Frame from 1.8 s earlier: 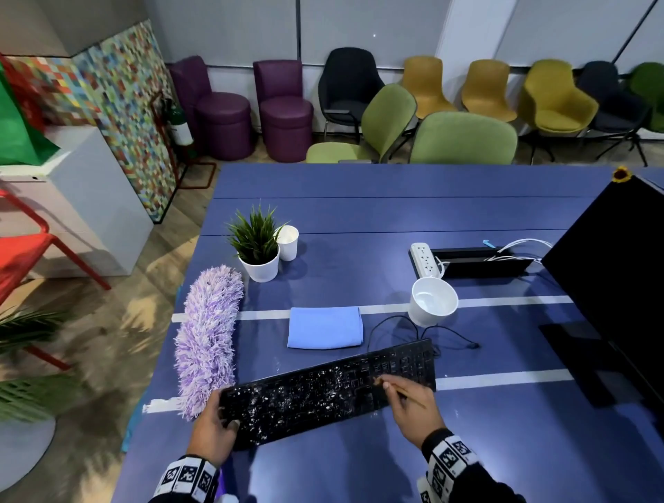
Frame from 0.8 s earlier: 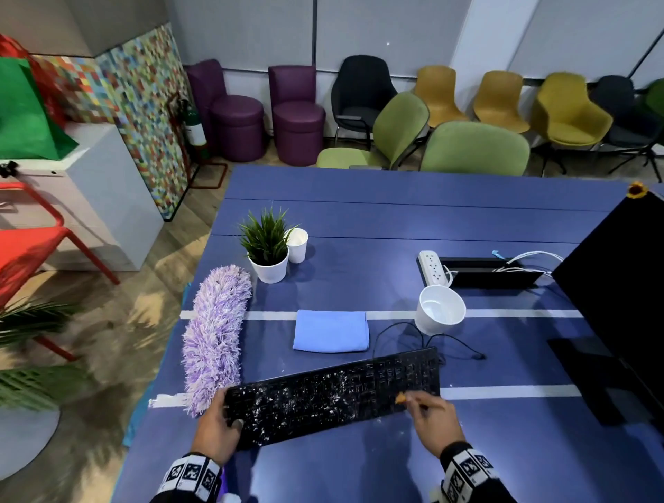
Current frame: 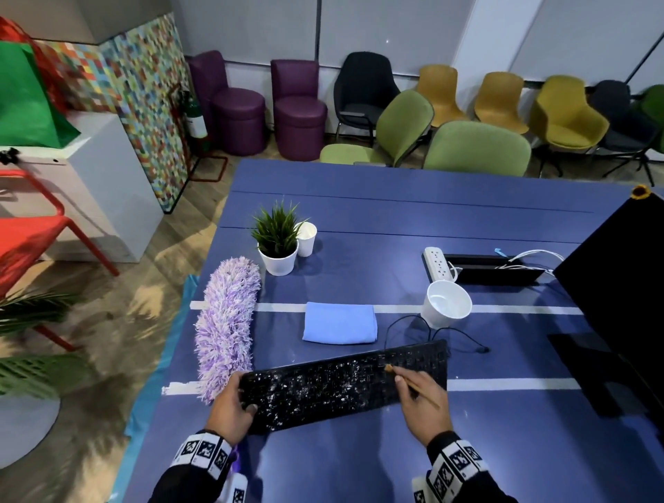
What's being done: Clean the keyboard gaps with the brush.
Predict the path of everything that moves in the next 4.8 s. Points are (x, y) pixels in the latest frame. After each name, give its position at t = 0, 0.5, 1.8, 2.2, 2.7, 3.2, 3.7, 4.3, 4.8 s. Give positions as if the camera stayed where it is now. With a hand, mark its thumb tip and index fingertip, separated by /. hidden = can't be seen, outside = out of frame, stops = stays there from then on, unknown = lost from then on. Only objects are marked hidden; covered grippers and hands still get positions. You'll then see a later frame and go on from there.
small wooden-handled brush: (412, 386) (364, 411) (382, 407) (386, 404) (370, 398) (371, 395) (381, 391) (351, 402) (386, 394)
left hand: (252, 410)/(253, 379) (253, 413)/(253, 381) (244, 411)/(256, 384) (247, 407)/(257, 381) (245, 401)/(255, 377) stops
right hand: (400, 379)/(393, 370) (354, 401)/(349, 404) (369, 396)/(367, 398) (371, 394)/(369, 401) (356, 384)/(352, 385) (358, 383)/(353, 384) (371, 381)/(367, 382) (337, 392)/(332, 392) (371, 381)/(368, 381)

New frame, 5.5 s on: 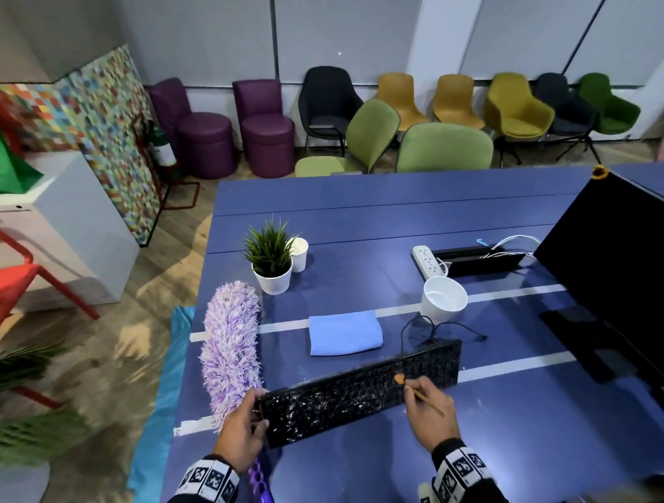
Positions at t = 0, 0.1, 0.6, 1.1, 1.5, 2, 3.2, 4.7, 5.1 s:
small wooden-handled brush: (420, 395) (426, 398) (391, 407) (379, 404) (365, 417) (395, 413) (410, 415) (395, 420) (413, 411)
right hand: (409, 389)/(406, 391) (413, 390)/(411, 391) (375, 397)/(375, 401) (364, 394)/(363, 399) (353, 409)/(354, 415) (381, 404)/(381, 406) (397, 406)/(396, 408) (383, 412)/(385, 421) (403, 408)/(399, 409)

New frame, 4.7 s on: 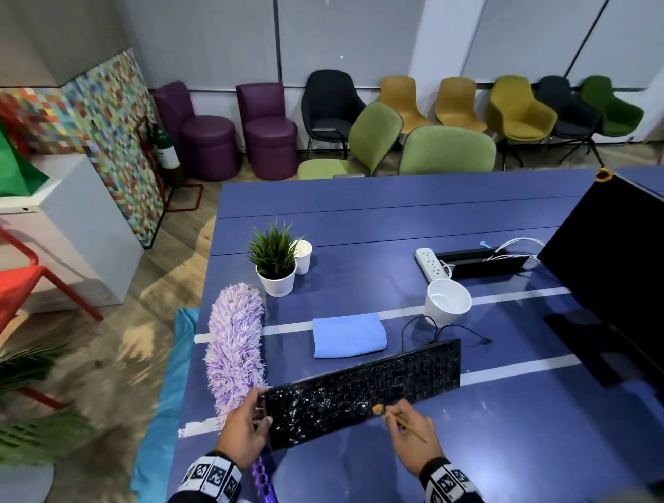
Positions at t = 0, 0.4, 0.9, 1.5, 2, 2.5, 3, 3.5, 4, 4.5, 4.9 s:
small wooden-handled brush: (399, 422) (418, 414) (421, 416) (409, 421) (380, 422) (387, 427) (385, 423) (395, 417) (395, 418) (387, 413) (380, 421)
right hand: (387, 415)/(389, 423) (407, 410)/(404, 411) (408, 410)/(406, 414) (396, 414)/(396, 419) (367, 414)/(368, 421) (375, 415)/(378, 423) (371, 418)/(370, 423) (381, 412)/(378, 414) (382, 410)/(381, 416) (376, 410)/(377, 418) (363, 413)/(365, 421)

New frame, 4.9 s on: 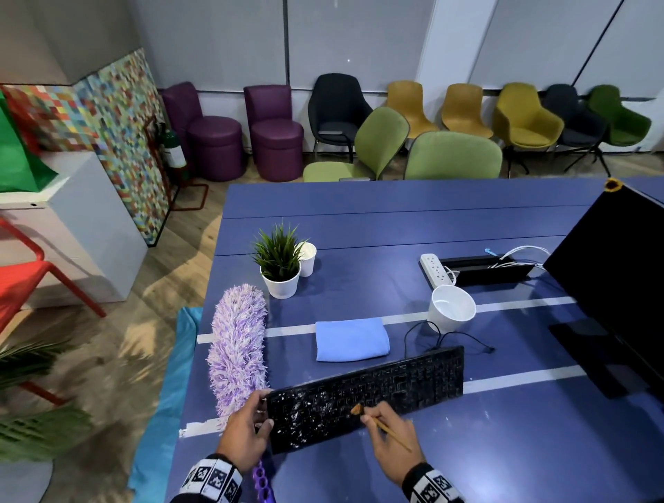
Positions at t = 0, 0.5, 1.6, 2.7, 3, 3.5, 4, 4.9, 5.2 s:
small wooden-handled brush: (382, 427) (366, 432) (341, 451) (335, 448) (336, 436) (324, 448) (316, 455) (344, 423) (356, 421)
right hand: (365, 419)/(367, 427) (352, 425)/(357, 433) (326, 446)/(324, 445) (323, 444)/(323, 450) (321, 433)/(320, 437) (308, 444)/(305, 443) (303, 451)/(300, 451) (337, 419)/(338, 426) (339, 413)/(339, 418)

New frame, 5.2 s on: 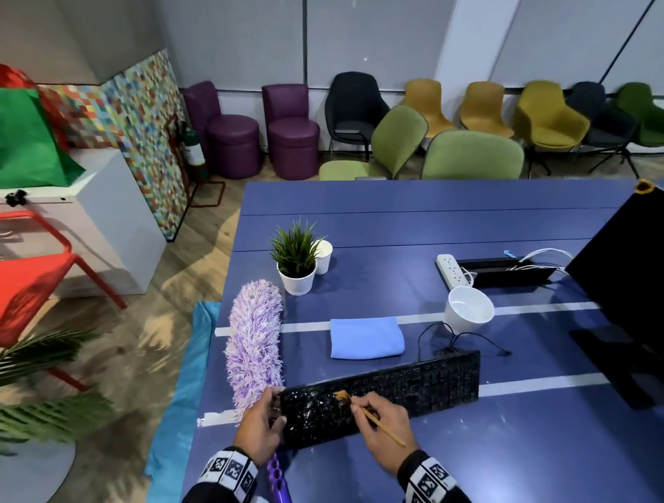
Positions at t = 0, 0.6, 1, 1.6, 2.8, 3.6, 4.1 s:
small wooden-handled brush: (371, 418) (364, 425) (371, 420) (356, 419) (334, 433) (333, 442) (350, 429)
right hand: (355, 410)/(354, 415) (348, 419)/(348, 424) (355, 413)/(356, 420) (342, 411)/(344, 417) (320, 425)/(320, 429) (319, 437)/(319, 441) (335, 427)/(336, 435)

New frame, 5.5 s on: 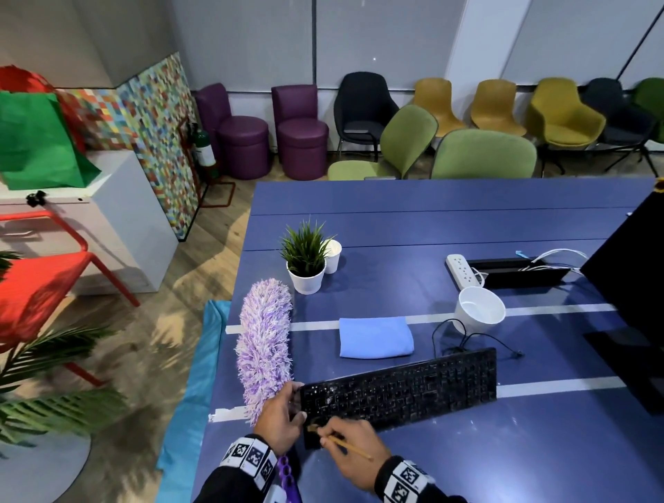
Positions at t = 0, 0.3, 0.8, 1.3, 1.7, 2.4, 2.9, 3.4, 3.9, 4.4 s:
small wooden-handled brush: (341, 443) (349, 435) (352, 433) (365, 417) (347, 417) (356, 410) (363, 406) (379, 412) (355, 414) (361, 408)
right hand: (324, 437)/(323, 437) (330, 430)/(330, 433) (333, 429)/(336, 428) (346, 412)/(348, 416) (329, 410)/(326, 412) (339, 401)/(338, 404) (348, 396)/(347, 397) (363, 402)/(361, 408) (339, 409)/(337, 416) (346, 398)/(345, 402)

